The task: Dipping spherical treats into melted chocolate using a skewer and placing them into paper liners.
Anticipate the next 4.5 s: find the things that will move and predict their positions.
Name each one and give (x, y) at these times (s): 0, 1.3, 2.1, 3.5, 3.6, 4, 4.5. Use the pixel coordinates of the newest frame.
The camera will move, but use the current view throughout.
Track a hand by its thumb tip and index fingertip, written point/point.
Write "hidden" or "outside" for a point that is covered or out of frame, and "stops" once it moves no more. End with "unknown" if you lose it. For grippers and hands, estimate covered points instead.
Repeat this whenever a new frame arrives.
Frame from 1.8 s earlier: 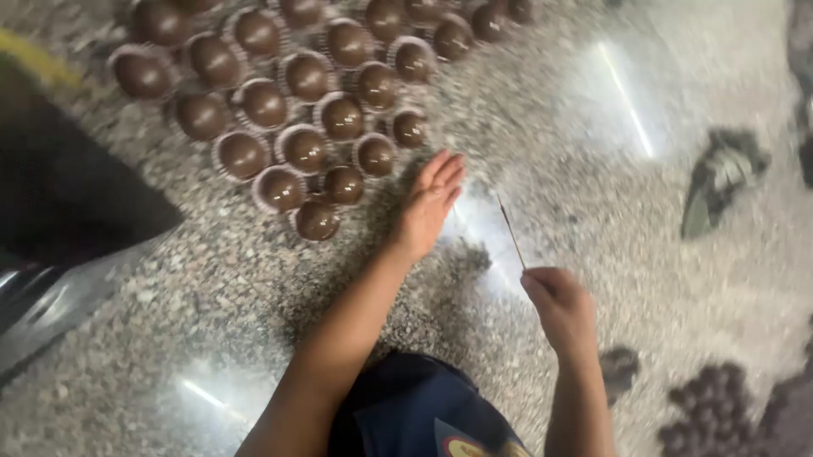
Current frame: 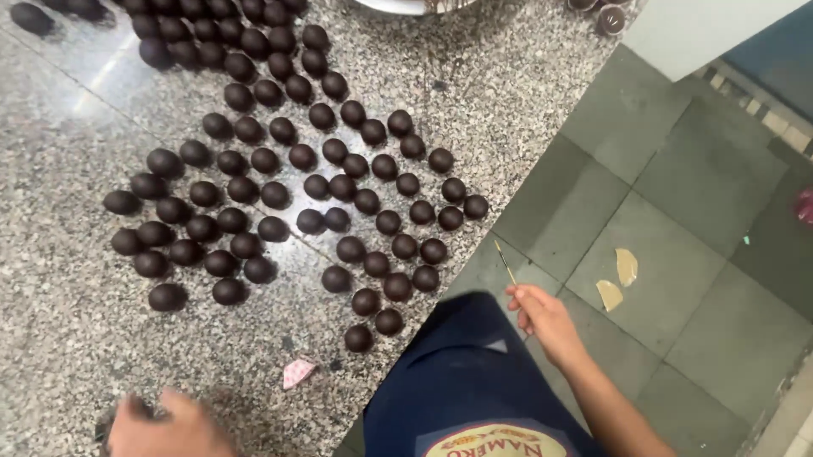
wooden skewer: (507, 267) (490, 255) (552, 264) (503, 73) (489, 70) (479, 67) (479, 67)
chocolate ball: (475, 207) hidden (543, 232) (470, 68) (460, 74) (452, 74) (459, 73)
pink paper liner: (299, 372) (299, 372) (299, 372) (374, 367) (376, 367) (381, 368) (392, 365)
right hand: (519, 297)/(506, 294) (501, 268)/(493, 270) (558, 280)/(551, 277) (516, 76)/(514, 72) (505, 71)/(504, 68) (497, 65)/(494, 67) (498, 63)/(493, 63)

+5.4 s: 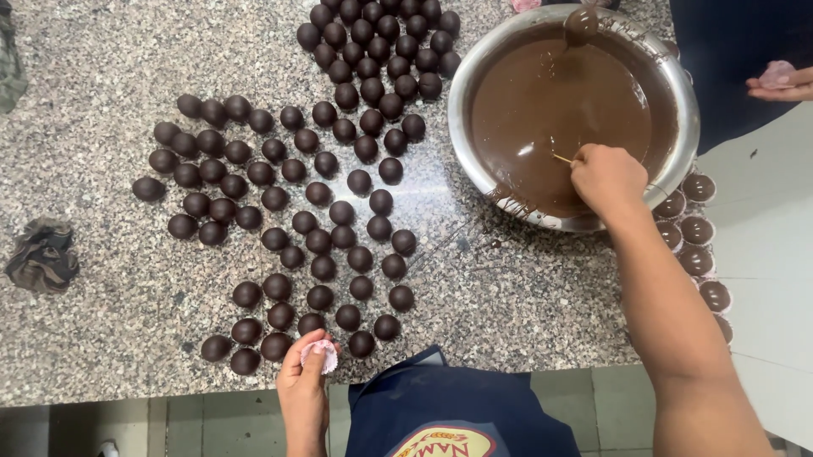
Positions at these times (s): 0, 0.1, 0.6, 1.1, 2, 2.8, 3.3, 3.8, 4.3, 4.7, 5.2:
wooden skewer: (564, 159) (562, 156) (567, 154) (562, 165) (577, 172) (564, 183) (569, 183) stops
chocolate ball: (531, 147) (529, 142) (538, 126) (536, 135) (553, 141) (539, 158) (545, 154) stops
pink paper liner: (320, 355) (319, 356) (326, 350) (330, 351) (334, 346) (339, 343) (347, 343) stops
left hand: (317, 348)/(320, 333) (316, 347)/(320, 332) (325, 343)/(327, 329) (330, 343)/(332, 329) (335, 337)/(338, 324) (339, 336)/(348, 323) (342, 335)/(351, 319) (343, 333)/(349, 313) (346, 335)/(351, 317) (349, 331)/(354, 316) (345, 327)/(354, 316)
right hand: (580, 162)/(578, 163) (579, 161)/(578, 162) (579, 167)/(578, 163) (573, 180)/(573, 175) (586, 188)/(587, 185) (581, 197)/(582, 196) stops

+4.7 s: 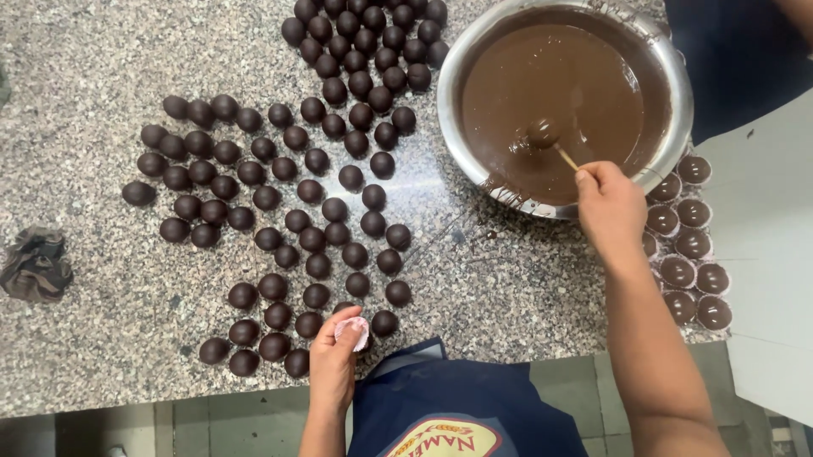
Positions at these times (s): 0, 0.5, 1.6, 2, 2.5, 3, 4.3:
wooden skewer: (567, 157) (569, 162) (548, 182) (555, 182) (554, 191) (548, 190) (544, 206)
chocolate ball: (541, 132) (543, 134) (523, 147) (534, 143) (533, 152) (526, 154) (520, 171)
pink paper liner: (353, 333) (352, 331) (359, 317) (363, 316) (361, 322) (360, 323) (426, 243)
left hand: (354, 325)/(358, 309) (350, 321)/(358, 310) (353, 311)/(362, 301) (355, 310)/(365, 296) (361, 316)/(365, 299) (359, 314)/(367, 303) (431, 236)/(430, 226)
right hand: (583, 172)/(583, 172) (582, 177)/(584, 177) (557, 195)/(553, 197) (563, 196)/(556, 198) (563, 203)/(555, 206) (559, 202)/(551, 206) (555, 218)/(547, 221)

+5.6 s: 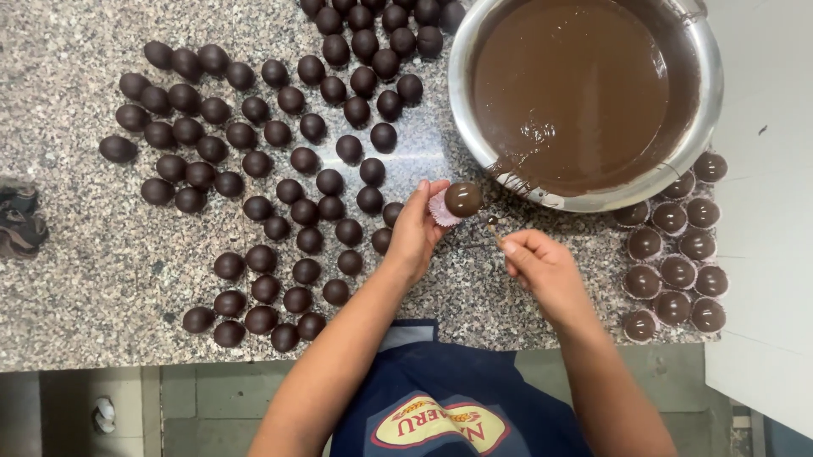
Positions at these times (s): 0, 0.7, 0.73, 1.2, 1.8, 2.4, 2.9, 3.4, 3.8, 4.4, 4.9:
wooden skewer: (494, 232) (471, 244) (470, 245) (431, 262) (303, 328) (105, 401) outside outside outside outside outside
chocolate ball: (464, 198) (441, 214) (440, 215) (401, 235) (280, 302) (101, 376) outside outside outside outside outside
pink paper liner: (445, 208) (439, 218) (438, 219) (400, 238) (281, 305) (103, 379) outside outside outside outside outside
left hand: (421, 185)/(449, 183) (409, 197)/(439, 192) (408, 199)/(438, 193) (359, 235)/(387, 222) (215, 330)/(246, 305) (59, 431)/(87, 396) outside outside outside outside outside
right hand: (508, 245)/(501, 250) (485, 257)/(480, 263) (484, 258)/(480, 264) (446, 270)/(446, 278) (317, 330)/(321, 335) (114, 398)/(123, 403) outside outside outside outside outside

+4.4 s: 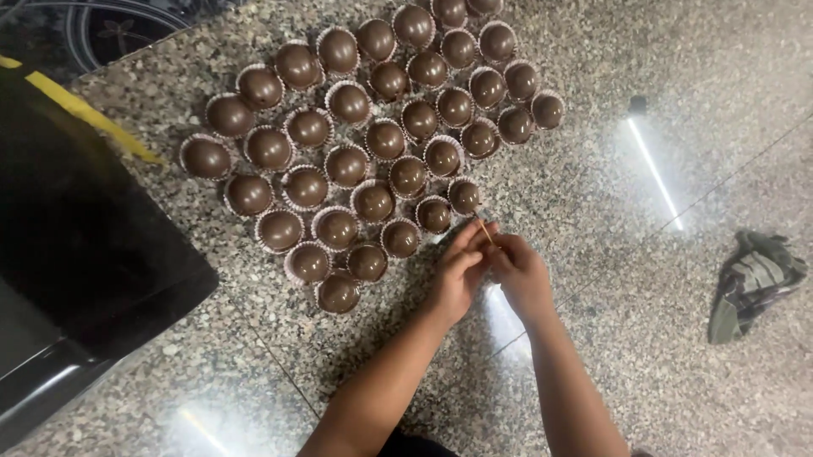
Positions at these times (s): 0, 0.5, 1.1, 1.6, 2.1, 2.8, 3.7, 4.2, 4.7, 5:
wooden skewer: (485, 231) (488, 233) (488, 242) (496, 255) (526, 296) outside outside outside outside outside
left hand: (475, 254)/(483, 220) (471, 249)/(480, 216) (469, 236)/(480, 211) (465, 235)/(480, 212) (479, 242)/(493, 213) outside outside outside unknown
right hand: (493, 249)/(493, 242) (500, 257)/(499, 252) (496, 263)/(498, 260) (501, 268)/(509, 270) (526, 318)/(533, 324) outside outside outside outside outside

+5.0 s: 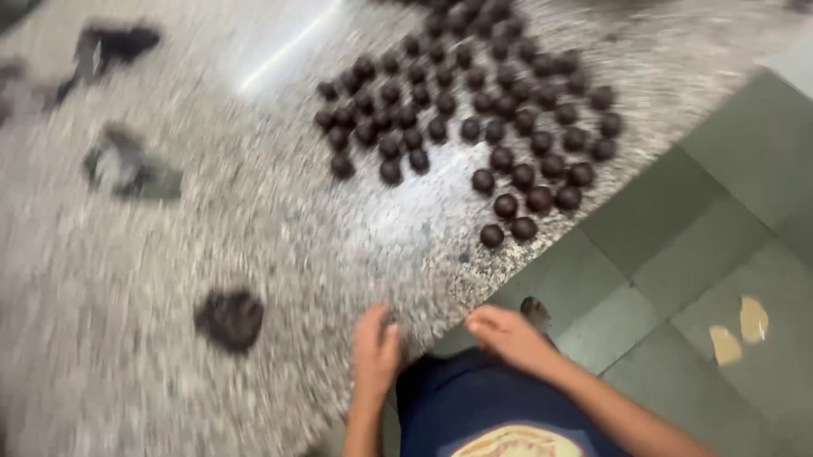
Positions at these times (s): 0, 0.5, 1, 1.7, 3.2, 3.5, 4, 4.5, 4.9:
wooden skewer: (427, 299) (471, 290) (488, 300) (434, 309) (456, 305) (453, 304) (446, 308) (435, 293) (445, 291)
dark crumpled rag: (230, 320) (230, 320) (230, 320) (334, 297) (301, 263) (344, 307) (299, 261) (326, 292) (327, 271)
left hand: (389, 333)/(383, 315) (290, 376)/(289, 366) (230, 306)/(214, 303) (380, 307)/(374, 296) (344, 273)/(339, 266) (374, 323)/(373, 311) (345, 272)/(340, 261) (352, 313)/(348, 297) (352, 286)/(346, 274)
right hand: (471, 329)/(469, 331) (497, 310)/(492, 310) (503, 332)/(502, 329) (442, 336)/(442, 335) (460, 331)/(459, 328) (457, 331)/(457, 328) (451, 337)/(452, 334) (447, 325)/(446, 324) (453, 325)/(450, 326)

